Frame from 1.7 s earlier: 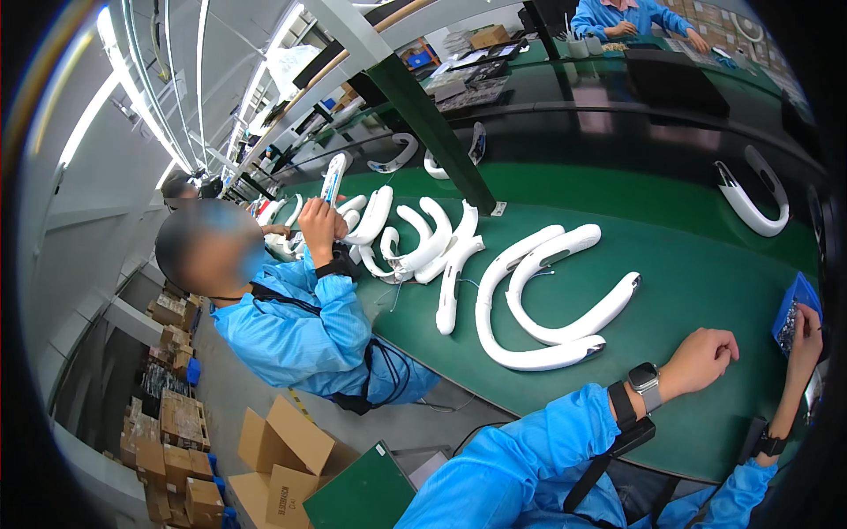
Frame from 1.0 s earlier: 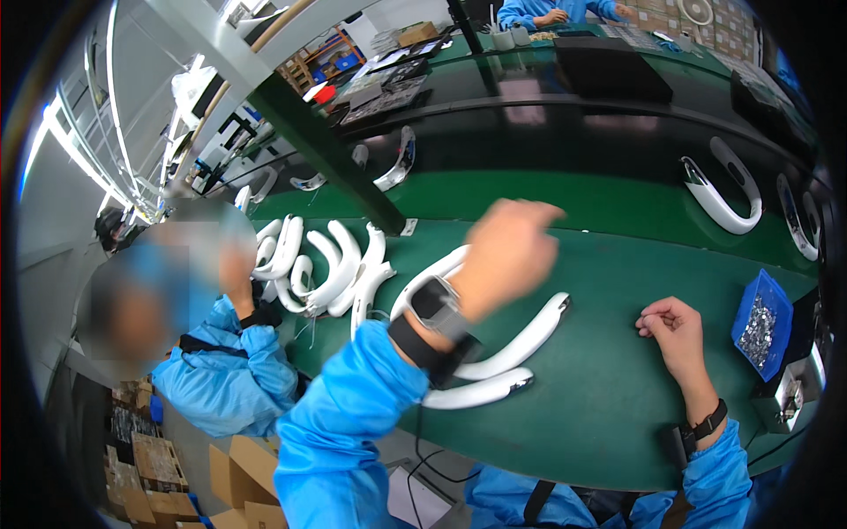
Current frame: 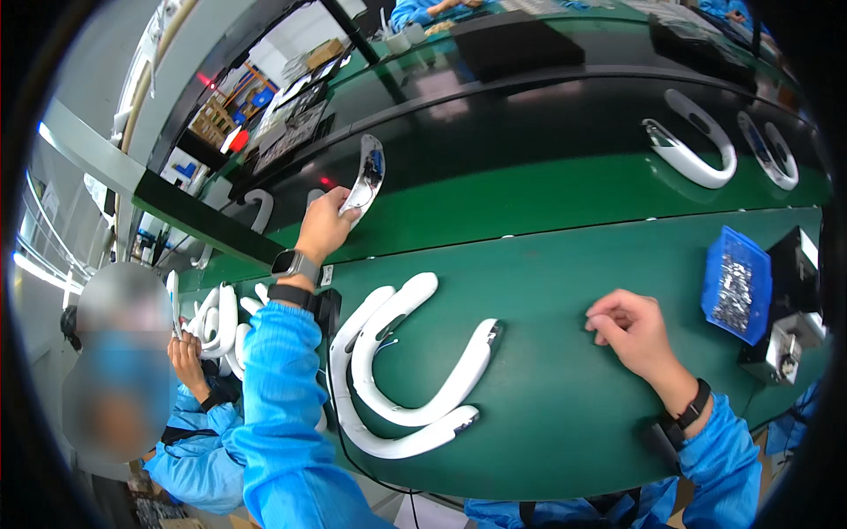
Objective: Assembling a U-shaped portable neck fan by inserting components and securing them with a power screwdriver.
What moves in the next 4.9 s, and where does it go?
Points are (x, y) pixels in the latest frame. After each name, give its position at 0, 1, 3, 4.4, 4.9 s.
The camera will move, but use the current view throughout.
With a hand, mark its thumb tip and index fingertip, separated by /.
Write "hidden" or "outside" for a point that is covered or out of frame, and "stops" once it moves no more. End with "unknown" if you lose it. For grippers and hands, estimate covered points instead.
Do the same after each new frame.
white U-shaped neck fan: (363, 192) (727, 508) hidden (769, 375) (788, 374)
left hand: (355, 214)/(351, 200) (627, 398)/(617, 336) (655, 434)/(675, 371) (704, 373)/(700, 365) (730, 374)/(719, 367)
right hand: (595, 319)/(594, 318) (629, 467)/(632, 462) (670, 445)/(683, 437) unknown

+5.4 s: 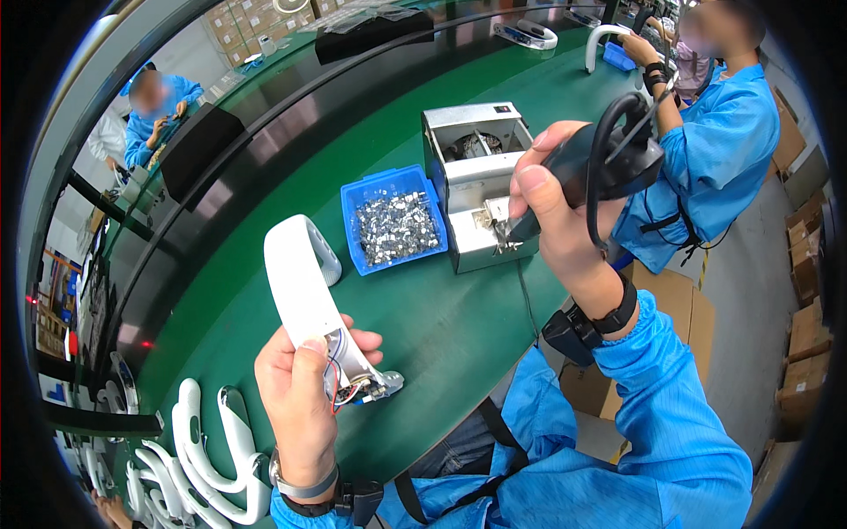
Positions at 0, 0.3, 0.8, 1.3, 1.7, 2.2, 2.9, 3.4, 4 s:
white U-shaped neck fan: (307, 302) (311, 301) (316, 300) (317, 306) (320, 321) (324, 297) (321, 288) (330, 285) (320, 287)
dark electric screwdriver: (582, 169) (548, 139) hidden (76, 120) (130, 102) (184, 94) (576, 156) (552, 101) (64, 373)
left hand: (312, 335)/(342, 321) (313, 329)/(345, 314) (327, 325)/(355, 310) (333, 321)/(359, 307) (325, 322)/(354, 312) (326, 319)/(359, 307) (360, 332)/(367, 304) (373, 328)/(384, 304) (371, 334)/(383, 310)
right hand: (506, 168)/(532, 133) (490, 141)/(503, 119) unknown

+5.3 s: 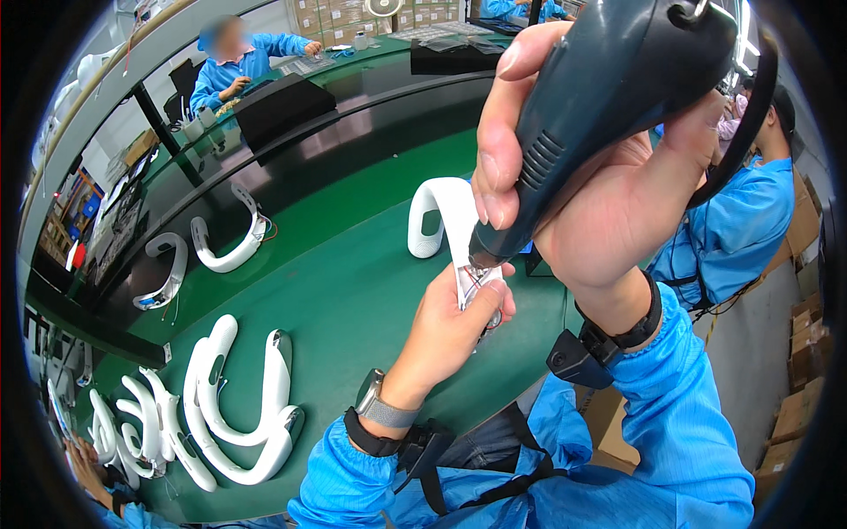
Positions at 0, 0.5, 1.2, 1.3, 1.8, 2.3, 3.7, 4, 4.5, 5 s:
white U-shaped neck fan: (458, 235) (456, 239) (368, 364) (366, 358) (361, 367) (289, 326) (324, 320) (325, 323) (329, 312) (326, 321)
dark electric screwdriver: (596, 112) (610, 104) (559, 88) stops
left hand: (503, 283)/(509, 271) (475, 274)/(479, 261) (272, 400)/(286, 356) (293, 402)/(311, 364) (296, 408)/(303, 382) (239, 319)/(244, 314) (285, 332)/(283, 311) (269, 307)/(250, 279) (289, 320)/(272, 285) (278, 327)/(285, 306)
right hand: (780, 150)/(509, 33) (658, 71)/(594, 35) (402, 400)/(377, 349) (399, 397)/(373, 347) (392, 403)/(369, 354) (321, 354)/(310, 323) (338, 348)/(337, 309) stops

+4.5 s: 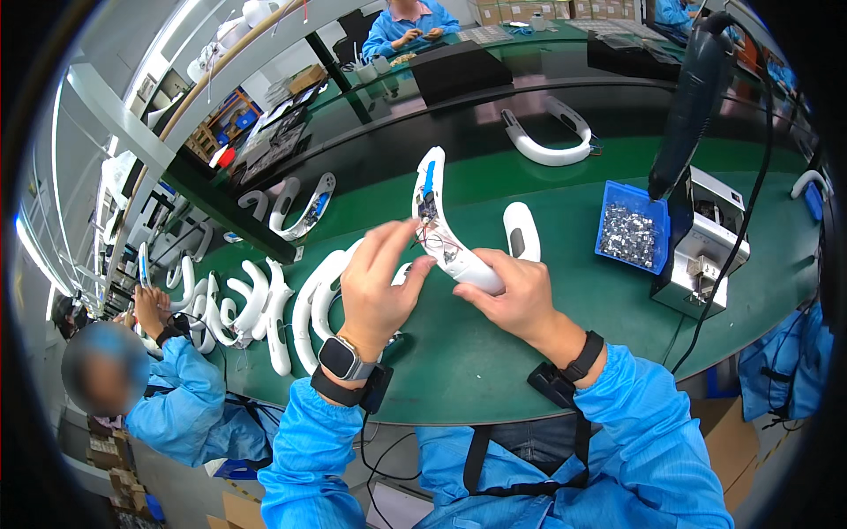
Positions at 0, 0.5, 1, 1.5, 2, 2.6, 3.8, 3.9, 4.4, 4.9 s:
left hand: (423, 257)/(419, 223) (412, 258)/(424, 243) (412, 261)/(434, 244) (416, 254)/(424, 243) (423, 245)/(419, 243) (431, 246)/(431, 250) (444, 243)/(468, 236) (444, 244)/(467, 234) (445, 242)/(465, 245) (443, 242)/(466, 246)
right hand: (458, 291)/(474, 255) (456, 294)/(471, 260) (456, 294)/(471, 259) (460, 291)/(474, 258) (466, 286)/(476, 256) (464, 292)/(473, 267) (460, 302)/(478, 278) (461, 302)/(479, 277) (457, 307)/(475, 282) (456, 311)/(473, 285)

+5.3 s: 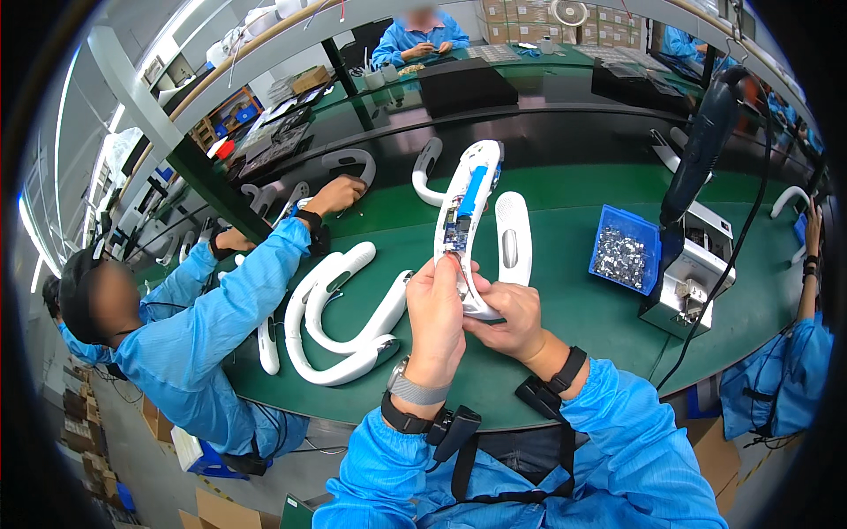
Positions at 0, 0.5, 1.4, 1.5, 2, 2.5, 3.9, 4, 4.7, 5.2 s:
white U-shaped neck fan: (470, 275) (459, 275) (406, 201) (413, 197) (473, 192) stops
white U-shaped neck fan: (427, 192) (427, 192) (427, 192) (427, 192) (496, 181) (518, 153) (588, 269) (582, 268) (583, 264) (575, 263)
small metal clip: hidden hidden hidden hidden hidden hidden hidden (612, 251) (549, 315) (547, 316)
left hand: (446, 255)/(470, 259) (438, 255)/(462, 261) (488, 304)/(495, 287) (496, 305)/(506, 295) (505, 312)/(518, 302) (496, 295)/(510, 294) (548, 306)/(550, 281) (549, 304)/(553, 281) (543, 308)/(549, 271) (545, 309)/(555, 275)
right hand: (457, 320)/(476, 296) (455, 321)/(474, 295) (410, 204)/(404, 191) (414, 198)/(407, 188) (516, 190)/(514, 171) (539, 158)/(536, 149) (619, 251)/(622, 250) (615, 256)/(616, 255) (563, 326)/(576, 317) (602, 316)/(610, 286)

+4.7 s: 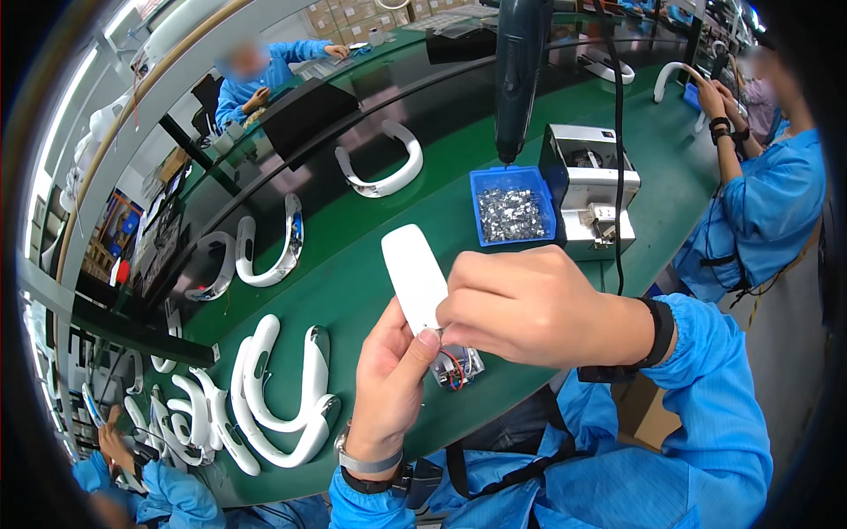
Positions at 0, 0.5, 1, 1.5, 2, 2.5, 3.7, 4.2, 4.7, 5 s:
white U-shaped neck fan: (422, 294) (422, 285) (481, 257) (516, 233) (499, 241) (462, 293) (436, 299) (430, 284) (423, 287) (418, 287)
dark electric screwdriver: (519, 73) (519, 73) (628, 108) (665, 170) (654, 152) (456, 120) (478, 139) (521, 123) (518, 132) (499, 133)
small metal clip: (439, 332) (445, 326) (451, 307) (450, 303) (458, 297) hidden hidden hidden hidden hidden
left hand: (431, 325)/(427, 280) (437, 323)/(435, 280) (445, 303)/(444, 271) (443, 297)/(436, 262) (452, 293)/(449, 256) stops
right hand: (460, 335)/(469, 321) (494, 309)/(487, 278) (592, 94)/(580, 81) (624, 169)/(638, 145) (667, 137)/(628, 96) (435, 5)/(362, 44) (683, 32)/(365, 66) (616, 11)/(437, 104) (605, 9)/(394, 110) outside/(362, 113)

